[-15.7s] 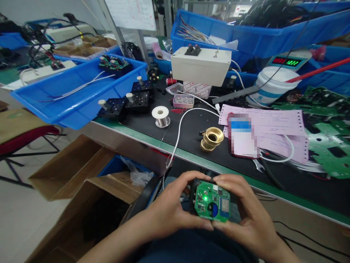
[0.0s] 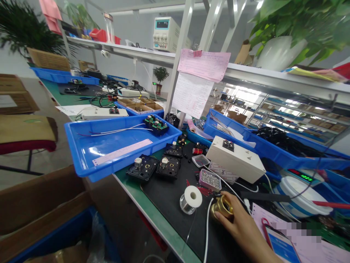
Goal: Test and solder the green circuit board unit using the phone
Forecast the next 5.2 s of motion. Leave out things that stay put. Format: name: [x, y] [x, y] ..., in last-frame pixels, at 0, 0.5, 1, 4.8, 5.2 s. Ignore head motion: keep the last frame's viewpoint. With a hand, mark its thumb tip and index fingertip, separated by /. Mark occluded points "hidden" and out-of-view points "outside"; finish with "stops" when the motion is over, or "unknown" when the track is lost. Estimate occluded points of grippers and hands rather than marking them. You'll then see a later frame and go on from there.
green circuit board unit: hidden [182, 242] outside outside outside
right hand: [219, 212]/[220, 194] [219, 212]/[220, 194] outside outside outside

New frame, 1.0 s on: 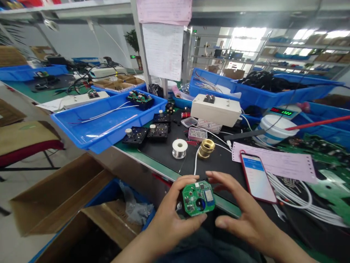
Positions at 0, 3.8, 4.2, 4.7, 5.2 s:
green circuit board unit: [197, 198] [234, 173] [236, 176] stops
left hand: [203, 217]/[196, 185] [244, 188]/[226, 162] [247, 193]/[231, 164] stops
right hand: [218, 218]/[213, 176] [275, 178]/[265, 166] [278, 181]/[268, 168] stops

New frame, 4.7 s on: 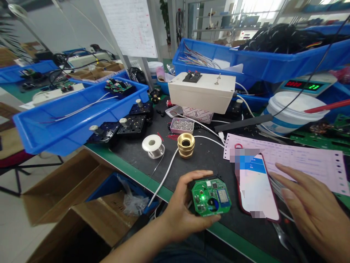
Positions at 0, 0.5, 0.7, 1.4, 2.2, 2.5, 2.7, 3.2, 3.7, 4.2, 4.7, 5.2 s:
green circuit board unit: [211, 197] [211, 197] [210, 198] [218, 211] [223, 217] [222, 216] [222, 216] [222, 215] [223, 214] [226, 201] [224, 202] [212, 197]
left hand: [221, 224]/[204, 178] [220, 223]/[204, 179] [219, 222]/[204, 180] [217, 223]/[213, 198] [232, 255]/[218, 193] [232, 259]/[217, 192] outside/[217, 192] outside/[217, 192] [230, 261]/[219, 191] [240, 232]/[219, 190] [235, 226]/[219, 194] [213, 222]/[214, 179]
right hand: [282, 195]/[271, 173] [283, 194]/[271, 174] [283, 194]/[272, 175] [283, 193]/[278, 178] [283, 192]/[279, 177] [285, 192]/[280, 177] [287, 193]/[282, 178] [287, 193]/[283, 179] [287, 194]/[283, 178] [285, 191]/[282, 178] [289, 192]/[284, 179] [290, 193]/[284, 178]

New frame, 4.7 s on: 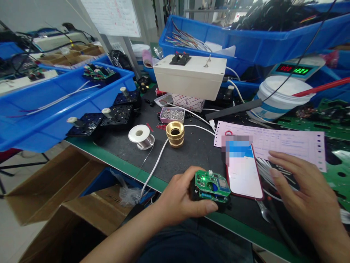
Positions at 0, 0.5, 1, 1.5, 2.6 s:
green circuit board unit: [211, 187] [198, 183] [201, 189] [201, 193] [202, 198]
left hand: [220, 208]/[208, 180] [197, 207]/[201, 166] [204, 223]/[200, 170] [205, 224]/[200, 175] [207, 226]/[202, 181]

